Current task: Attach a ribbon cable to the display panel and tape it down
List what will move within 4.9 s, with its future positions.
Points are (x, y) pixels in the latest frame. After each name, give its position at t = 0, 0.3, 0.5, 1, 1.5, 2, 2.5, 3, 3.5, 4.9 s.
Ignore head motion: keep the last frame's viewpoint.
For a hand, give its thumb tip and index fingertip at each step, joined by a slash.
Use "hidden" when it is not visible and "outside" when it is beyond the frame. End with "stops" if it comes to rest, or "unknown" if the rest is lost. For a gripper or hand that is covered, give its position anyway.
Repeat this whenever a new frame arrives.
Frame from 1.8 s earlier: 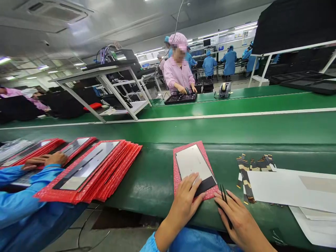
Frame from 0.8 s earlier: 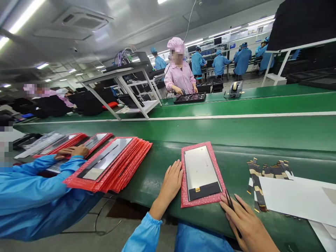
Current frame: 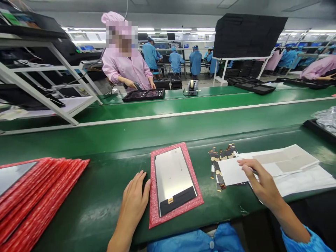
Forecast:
black ribbon cable: hidden hidden hidden (216, 165) (211, 158) (199, 160) (197, 161) (196, 160) (192, 161) (163, 174)
black tweezers: (218, 176) (223, 169) (222, 168) (230, 163) (222, 160) (209, 164) (208, 165) (208, 166) (204, 165) (177, 178)
left hand: (150, 184)/(149, 171) (151, 183)/(150, 171) (150, 184)/(149, 172) (151, 201)/(151, 186) (156, 212)/(157, 196) (170, 207)/(174, 195) (170, 209)/(170, 193) (167, 208)/(167, 190) (168, 212)/(170, 195) (165, 215)/(164, 203)
right hand: (246, 171)/(239, 164) (219, 174)/(222, 174) (218, 173)/(224, 175) (223, 169)/(225, 171) (211, 165)/(213, 168) (198, 170)/(202, 172) (197, 170)/(199, 171) (196, 169)/(198, 171) (192, 170)/(196, 173) (167, 189)/(169, 190)

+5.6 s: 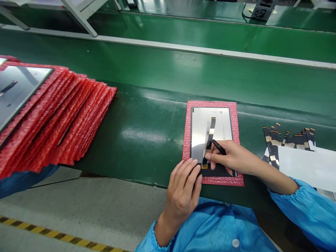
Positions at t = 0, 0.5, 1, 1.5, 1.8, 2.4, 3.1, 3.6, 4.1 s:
black ribbon cable: (209, 142) (211, 142) (214, 143) (217, 147) (216, 148) hidden hidden hidden hidden
black tweezers: (220, 148) (219, 148) (218, 148) (224, 143) (261, 157) (294, 208) outside outside outside
white tape backing sheet: (312, 168) (312, 168) (312, 168) (312, 168) (312, 168) (312, 168) (312, 168) (315, 163) (312, 161)
left hand: (200, 178)/(202, 167) (202, 178)/(207, 166) (205, 184)/(208, 170) (207, 183)/(209, 169) (202, 182)/(203, 165) (205, 186)/(210, 171) unknown
right hand: (207, 157)/(209, 160) (206, 157)/(210, 160) (206, 157)/(211, 160) (210, 151)/(214, 146) (243, 160)/(237, 155) (288, 214)/(271, 205) outside outside outside

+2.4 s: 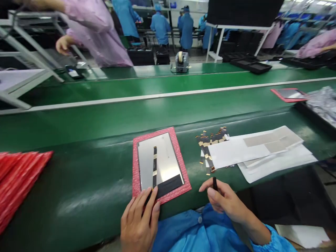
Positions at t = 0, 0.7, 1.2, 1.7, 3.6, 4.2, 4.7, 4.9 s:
black tweezers: (215, 185) (285, 165) (286, 140) (279, 136) (322, 198) (243, 182) (221, 173) (206, 172)
gray tape strip: hidden hidden hidden (256, 142) (261, 176) (201, 175) (187, 182) (177, 181)
white tape backing sheet: (257, 146) (257, 146) (243, 146) (242, 146) (241, 158) (250, 158) stops
right hand: (210, 191)/(204, 192) (280, 164)/(272, 163) (279, 139)/(279, 141) (271, 137)/(272, 138) (295, 189)/(293, 185) (228, 182)/(226, 183) (209, 176)/(209, 181) (197, 175)/(197, 179)

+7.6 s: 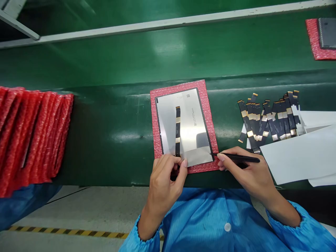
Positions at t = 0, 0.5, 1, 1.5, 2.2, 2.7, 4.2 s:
black tweezers: (237, 157) (237, 158) (237, 157) (237, 158) (243, 158) (231, 153) (223, 163)
left hand: (186, 163)/(184, 171) (187, 162)/(182, 169) (187, 162)/(183, 169) (187, 162)/(183, 168) (188, 163)/(185, 168) (187, 162)/(186, 166) (192, 176)/(193, 160)
right hand: (221, 157)/(219, 158) (221, 157)/(219, 158) (221, 157)/(219, 157) (221, 156)/(218, 158) (228, 157)/(224, 140) (219, 157)/(214, 138) (216, 165)/(205, 153)

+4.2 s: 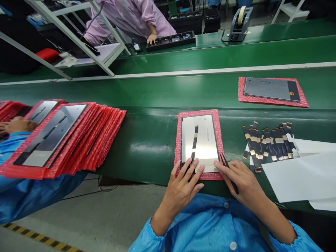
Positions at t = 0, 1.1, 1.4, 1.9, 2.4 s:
left hand: (202, 185)/(205, 168) (201, 179)/(200, 163) (199, 177)/(198, 162) (207, 180)/(210, 166) (196, 184)/(199, 170)
right hand: (223, 175)/(215, 163) (224, 177)/(215, 164) (222, 178)/(213, 164) (224, 180)/(212, 169) (223, 181)/(213, 170)

